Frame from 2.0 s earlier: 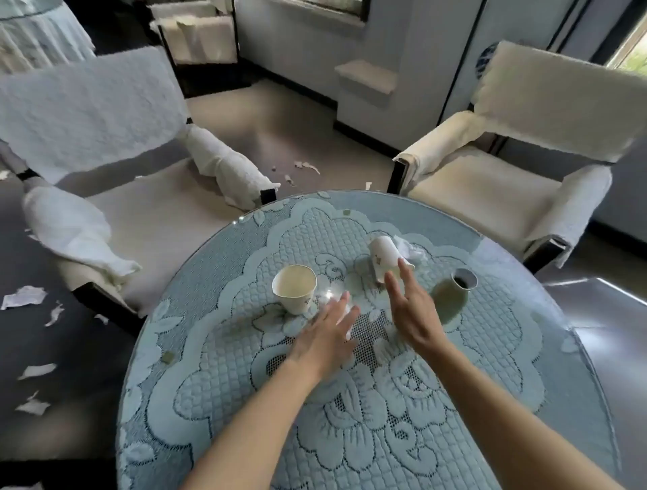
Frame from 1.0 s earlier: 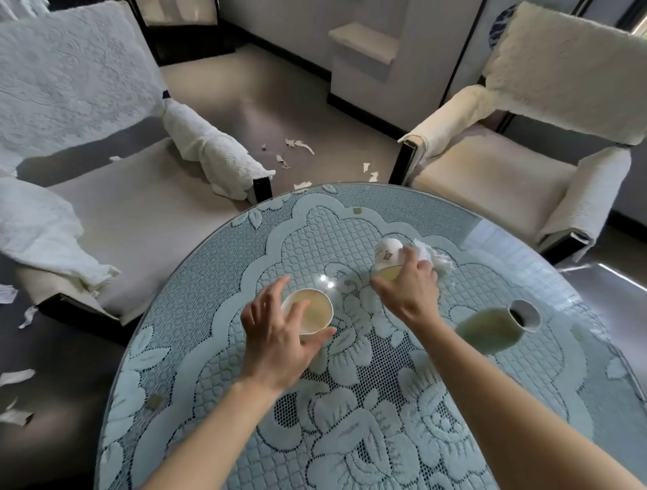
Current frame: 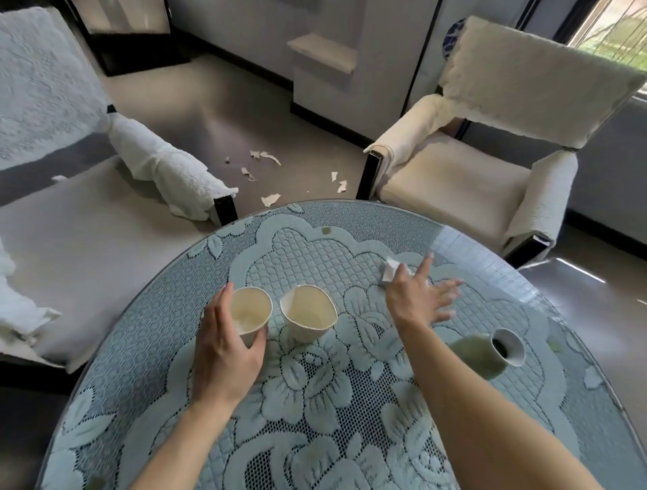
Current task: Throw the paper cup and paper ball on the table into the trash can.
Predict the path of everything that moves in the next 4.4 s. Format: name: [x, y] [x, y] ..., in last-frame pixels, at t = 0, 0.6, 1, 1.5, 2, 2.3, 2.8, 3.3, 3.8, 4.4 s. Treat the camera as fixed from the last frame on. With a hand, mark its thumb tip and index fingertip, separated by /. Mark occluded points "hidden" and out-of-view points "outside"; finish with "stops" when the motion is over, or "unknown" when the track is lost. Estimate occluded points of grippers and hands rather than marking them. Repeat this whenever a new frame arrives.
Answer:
white paper cup: [249, 312] [242, 322] [240, 339] [210, 371] [126, 439] outside outside outside outside outside
white paper cup with pinched rim: [308, 313] [308, 313] [308, 313] [302, 312] [250, 365] [113, 387] outside outside outside outside
crumpled white paper ball: [392, 270] [338, 258] hidden hidden hidden hidden hidden hidden hidden hidden
left hand: [267, 331]/[232, 287] [260, 340]/[222, 293] [258, 359]/[216, 307] [226, 392]/[169, 329] [153, 480]/[75, 418] outside outside outside outside outside
right hand: [405, 265]/[433, 256] [351, 254]/[350, 245] [305, 295]/[301, 286] [282, 336]/[318, 281] [212, 426]/[254, 336] [33, 462]/[93, 355] outside outside outside outside

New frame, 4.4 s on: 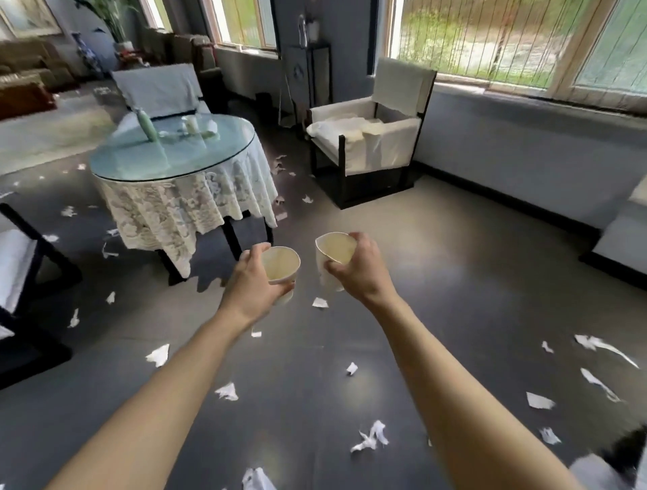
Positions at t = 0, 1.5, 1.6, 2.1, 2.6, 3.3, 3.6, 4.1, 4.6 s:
white paper cup: [281, 269] [273, 74] [268, 70] [255, 56] [240, 51] [243, 51] [248, 55] [258, 82] hidden
white paper cup with pinched rim: [335, 257] [289, 71] [284, 67] [270, 58] [253, 52] [253, 53] [257, 58] [264, 86] hidden
left hand: [294, 281]/[266, 243] [277, 76]/[267, 68] [272, 71]/[262, 64] [258, 57]/[250, 51] [242, 52]/[236, 47] [244, 51]/[241, 49] [249, 56]/[247, 54] [257, 82]/[258, 81] [261, 84]/[262, 83]
right hand: [327, 262]/[347, 237] [286, 66]/[290, 61] [280, 62]/[285, 58] [267, 53]/[271, 50] [250, 47]/[254, 44] [250, 48]/[254, 47] [254, 53]/[258, 52] [260, 80]/[265, 82] [262, 84]/[269, 85]

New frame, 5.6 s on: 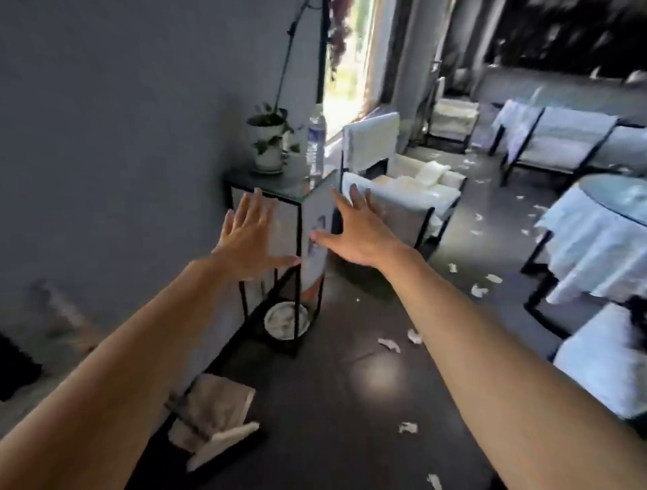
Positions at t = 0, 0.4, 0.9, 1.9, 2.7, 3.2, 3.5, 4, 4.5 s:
crushed white paper cup: hidden [640, 194] [640, 194] [640, 194] [642, 193] [646, 184] [645, 178] [642, 186] [642, 188]
left hand: [300, 254]/[270, 190] [550, 220]/[538, 168] [583, 210]/[577, 178] outside/[646, 158] outside/[646, 188] outside outside [642, 190]/[642, 180] [643, 194]/[642, 182]
right hand: [310, 228]/[334, 181] [571, 217]/[608, 186] [602, 213]/[631, 197] outside outside outside outside outside outside

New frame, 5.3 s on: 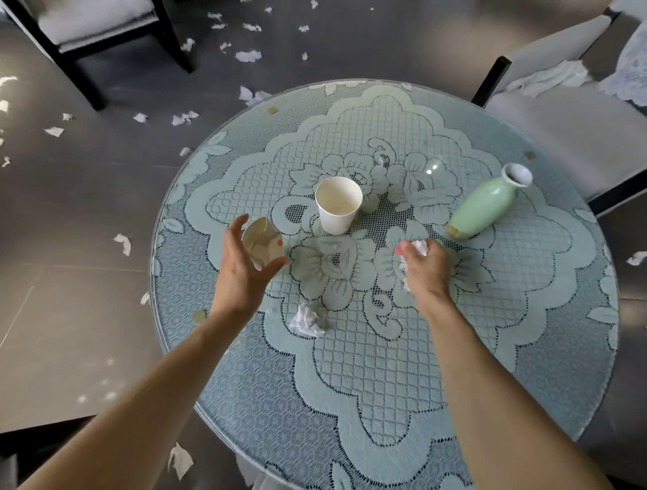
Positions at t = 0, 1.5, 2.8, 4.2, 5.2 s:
crushed white paper cup: [264, 243] [248, 215] [439, 305] hidden hidden
white paper cup: [338, 204] [338, 204] [534, 355] hidden hidden
left hand: [287, 261]/[246, 217] [275, 228]/[230, 191] [473, 363]/[449, 274] unknown
right hand: [404, 238]/[404, 243] [323, 161]/[320, 171] [517, 354]/[581, 325] unknown

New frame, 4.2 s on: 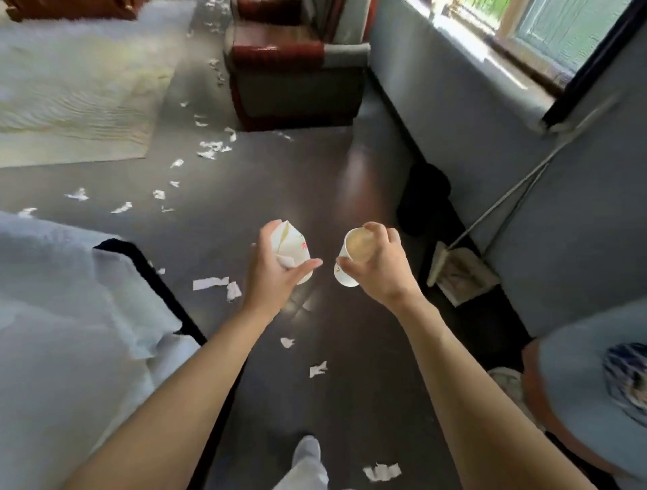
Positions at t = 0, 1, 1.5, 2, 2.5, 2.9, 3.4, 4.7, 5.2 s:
crushed white paper cup: [291, 250] [441, 73] [436, 144] [430, 150] hidden hidden hidden hidden hidden
white paper cup: [355, 255] [467, 83] [452, 150] [438, 156] hidden hidden hidden hidden hidden
left hand: [329, 262]/[283, 221] [452, 83]/[442, 70] [442, 151]/[438, 140] [436, 131]/[431, 124] outside outside outside outside outside
right hand: [336, 256]/[362, 221] [457, 88]/[476, 85] [445, 147]/[458, 157] [440, 135]/[454, 142] outside outside outside outside outside

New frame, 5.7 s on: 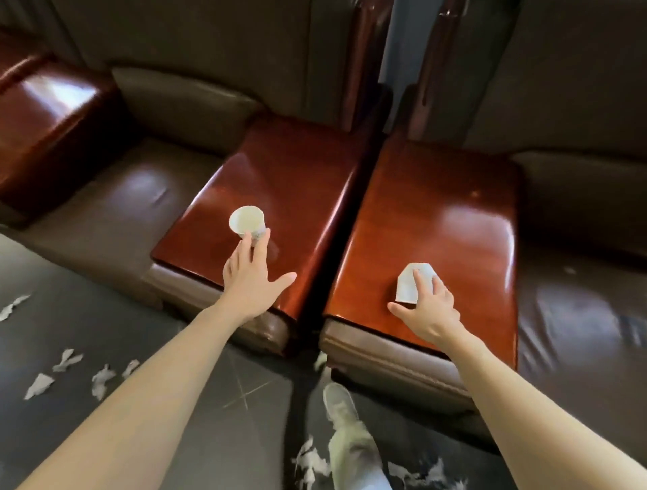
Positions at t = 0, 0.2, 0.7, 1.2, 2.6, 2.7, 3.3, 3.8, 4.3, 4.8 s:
white paper cup: [248, 222] [248, 222] [252, 222] [269, 220] hidden hidden hidden hidden outside outside
flattened printed paper cup: [413, 283] [413, 283] [360, 242] [322, 207] hidden hidden hidden hidden outside outside
left hand: [292, 267]/[263, 224] [288, 247]/[254, 208] [278, 225]/[236, 192] [284, 218]/[249, 184] unknown
right hand: [387, 299]/[416, 267] [381, 285]/[416, 255] [362, 238]/[362, 232] [317, 192]/[328, 172] unknown

